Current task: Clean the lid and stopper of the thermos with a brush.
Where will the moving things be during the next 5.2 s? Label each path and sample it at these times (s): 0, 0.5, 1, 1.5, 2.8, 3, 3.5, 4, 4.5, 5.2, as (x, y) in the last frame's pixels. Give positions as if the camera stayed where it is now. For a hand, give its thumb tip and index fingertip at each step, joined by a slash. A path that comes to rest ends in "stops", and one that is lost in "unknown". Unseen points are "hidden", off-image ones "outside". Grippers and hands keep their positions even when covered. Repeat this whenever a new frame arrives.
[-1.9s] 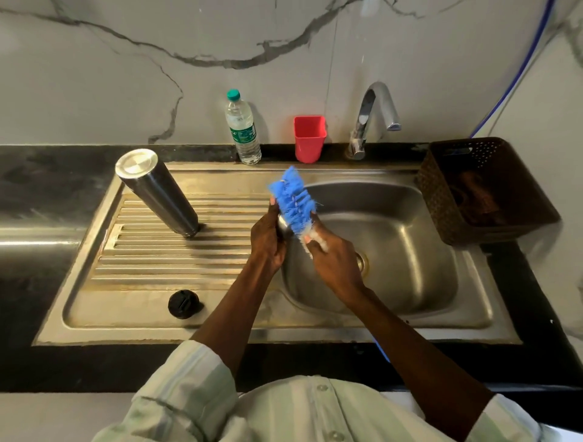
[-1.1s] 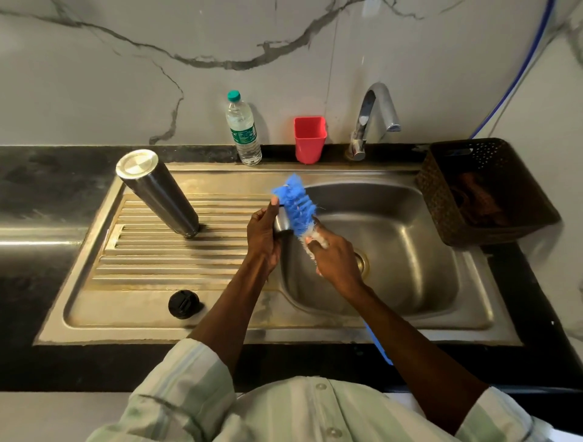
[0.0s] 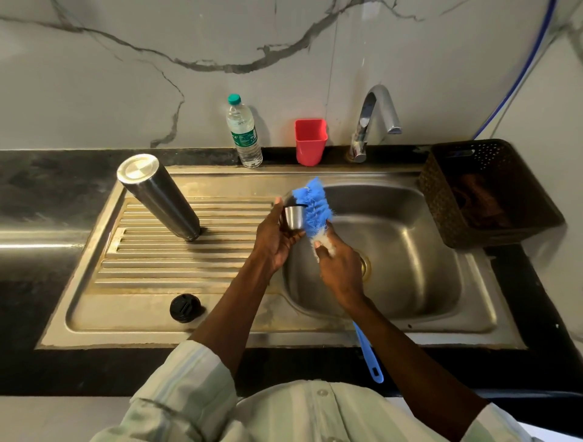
blue and white bottle brush: (320, 238) (322, 233) (316, 236) (315, 233) (320, 226) (316, 226) (311, 228) (315, 226) (313, 229) (323, 234)
left hand: (281, 200)/(296, 208) (282, 204)/(302, 210) (292, 202)/(302, 205) (297, 205)/(302, 202) (280, 204)/(295, 207) (279, 205)/(294, 206) (279, 200)/(298, 204) (291, 210)/(296, 204) (294, 211)/(296, 207) (286, 203)/(297, 203)
right hand: (319, 242)/(325, 218) (318, 233)/(325, 211) (314, 240)/(316, 220) (313, 238)/(319, 213) (318, 228)/(315, 219) (314, 229)/(313, 219) (308, 232)/(314, 209) (315, 232)/(320, 211) (309, 232)/(315, 213) (321, 237)/(322, 220)

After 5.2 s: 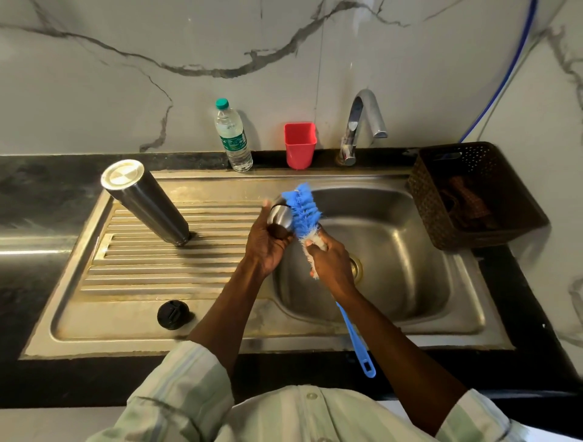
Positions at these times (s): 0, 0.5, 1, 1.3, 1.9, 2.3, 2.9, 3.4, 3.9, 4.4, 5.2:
blue and white bottle brush: (312, 238) (301, 240) (310, 240) (305, 241) (299, 234) (299, 232) (295, 236) (295, 235) (296, 238) (299, 232) (300, 231)
steel thermos lid: (280, 220) (273, 219) (263, 219) (259, 211) (277, 199) (279, 195) (284, 194) (285, 191) (283, 190) (285, 190) (290, 183)
left hand: (275, 207)/(286, 207) (269, 205)/(280, 206) (252, 198)/(265, 210) (250, 193)/(263, 208) (274, 190)/(284, 200) (279, 185)/(283, 198) (285, 189)/(287, 200) (290, 187)/(294, 198) (288, 179)/(290, 194) (285, 175)/(285, 190) (286, 178)/(288, 187)
right hand: (309, 241)/(311, 224) (300, 242)/(303, 221) (309, 243)/(308, 218) (308, 247)/(303, 221) (301, 242)/(302, 223) (301, 240)/(303, 220) (294, 234)/(295, 226) (293, 234)/(287, 235) (294, 234)/(288, 233) (298, 235)/(301, 224) (298, 228)/(293, 225)

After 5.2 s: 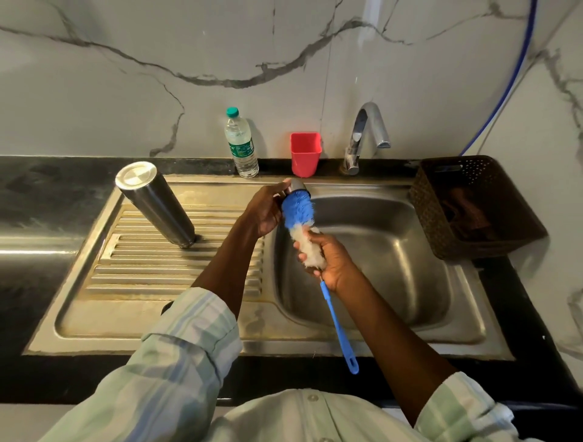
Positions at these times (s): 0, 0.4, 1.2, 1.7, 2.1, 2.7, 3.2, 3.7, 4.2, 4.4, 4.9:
blue and white bottle brush: (303, 236) (305, 237) (307, 241) (334, 240) (354, 247) (351, 233) (353, 233) (350, 237) (348, 233) (345, 240) (345, 239)
steel thermos lid: (295, 190) (295, 189) (292, 210) (317, 200) (332, 210) (335, 191) (334, 195) (332, 198) (329, 199) (327, 201) (322, 204)
left hand: (291, 184)/(293, 193) (297, 185)/(296, 190) (306, 199)/(297, 205) (316, 190)/(307, 205) (339, 192)/(327, 211) (327, 186)/(332, 199) (326, 192)/(326, 202) (330, 188)/(332, 203) (337, 182)/(330, 202) (331, 192)/(324, 204) (330, 196)/(324, 203)
right hand: (302, 233)/(297, 230) (303, 235)/(297, 232) (307, 249)/(310, 230) (335, 249)/(337, 222) (359, 257)/(358, 224) (349, 234)/(340, 229) (350, 234)/(344, 232) (349, 238)/(344, 232) (350, 240)/(349, 223) (347, 237)/(341, 232) (346, 239)/(338, 238)

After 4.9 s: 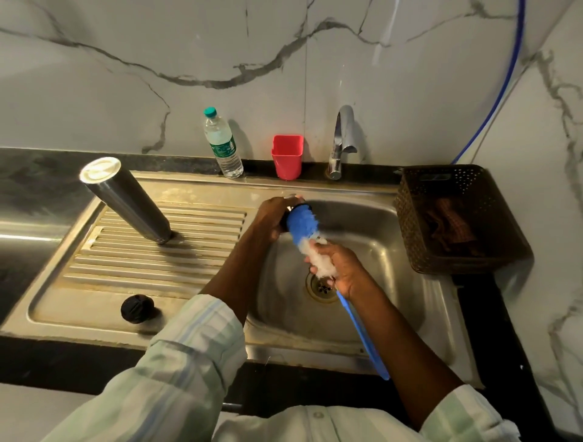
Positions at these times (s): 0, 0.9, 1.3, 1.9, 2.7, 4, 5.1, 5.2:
blue and white bottle brush: (312, 245) (247, 274) (222, 276) (173, 294) (214, 293) (217, 286) (211, 272) (216, 272)
steel thermos lid: (295, 208) (187, 269) (172, 276) (164, 281) (151, 288) stops
black thermos stopper: (138, 308) (138, 308) (138, 308) (138, 308) (188, 278) (202, 271) stops
left hand: (302, 200)/(299, 207) (199, 263)/(180, 253) (190, 268)/(172, 255) (152, 320)/(128, 298) (194, 281)/(199, 269) (207, 273)/(207, 263) (214, 268)/(210, 261) (213, 266)/(209, 260)
right hand: (312, 245)/(306, 243) (242, 277)/(243, 273) (215, 279)/(219, 268) (163, 297)/(173, 273) (214, 296)/(219, 270) (214, 289)/(212, 285) (210, 271)/(208, 270) (214, 271)/(212, 274)

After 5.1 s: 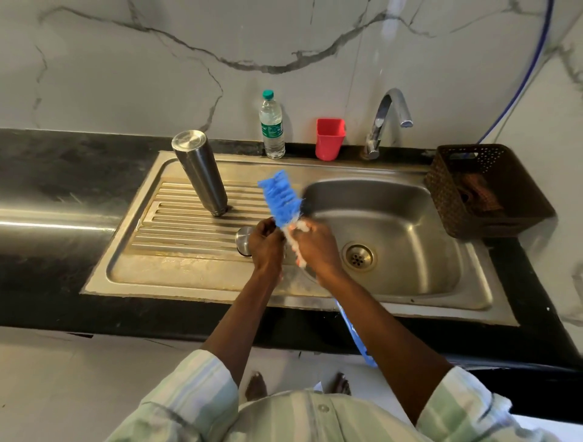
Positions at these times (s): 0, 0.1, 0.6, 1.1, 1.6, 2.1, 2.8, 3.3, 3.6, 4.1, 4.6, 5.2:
blue and white bottle brush: (292, 228) (297, 228) (320, 212) (314, 213) (314, 208) (312, 213) (314, 217) (311, 221) (305, 210) (313, 222) (320, 215) (323, 214)
black thermos stopper: (276, 230) (279, 229) (301, 219) (293, 207) (303, 221) (294, 214) (296, 219) (289, 214) (296, 232) (283, 205) (303, 200) (308, 203)
left hand: (287, 228)/(283, 222) (287, 226)/(283, 221) (294, 219)/(291, 213) (293, 203)/(290, 201) (303, 220)/(300, 216) (291, 206)/(287, 206) (297, 211)/(297, 214) (286, 205)/(283, 209) (290, 214)/(299, 214) (291, 208)/(282, 202) (296, 203)/(297, 194) (312, 207)/(305, 197)
right hand: (293, 227)/(288, 227) (296, 227)/(292, 231) (317, 215)/(314, 218) (314, 217)/(309, 218) (313, 208)/(309, 211) (313, 213)/(309, 216) (313, 218)/(309, 220) (312, 223)/(306, 219) (303, 208)/(298, 209) (317, 225)/(318, 198) (324, 217)/(319, 202) (325, 217)/(317, 208)

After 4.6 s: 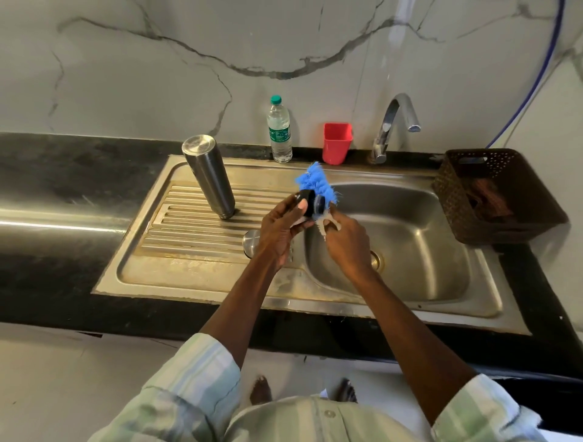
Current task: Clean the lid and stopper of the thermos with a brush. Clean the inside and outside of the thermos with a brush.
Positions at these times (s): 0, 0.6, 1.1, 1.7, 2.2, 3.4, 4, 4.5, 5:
blue and white bottle brush: (326, 219) (330, 218) (321, 222) (327, 224) (332, 215) (287, 235) (255, 240) (257, 231) (296, 212)
black thermos stopper: (310, 204) (315, 207) (302, 204) (295, 206) (309, 208) (251, 210) (204, 250) (200, 255) hidden
steel thermos body: (210, 177) (210, 177) (210, 177) (210, 177) (210, 177) (210, 177) (210, 177) (208, 176) (236, 151)
left hand: (303, 207)/(304, 198) (319, 212)/(312, 201) (312, 207)/(300, 201) (309, 204)/(289, 201) (319, 209)/(307, 202) (263, 213)/(244, 198) (218, 256)/(205, 241) (233, 203)/(202, 180) (250, 154)/(242, 159)
right hand: (330, 221)/(326, 207) (332, 221)/(324, 212) (318, 227)/(318, 211) (327, 232)/(330, 213) (337, 225)/(337, 205) (290, 237)/(293, 220) (248, 245)/(260, 239) (247, 238)/(262, 233) (297, 218)/(300, 212)

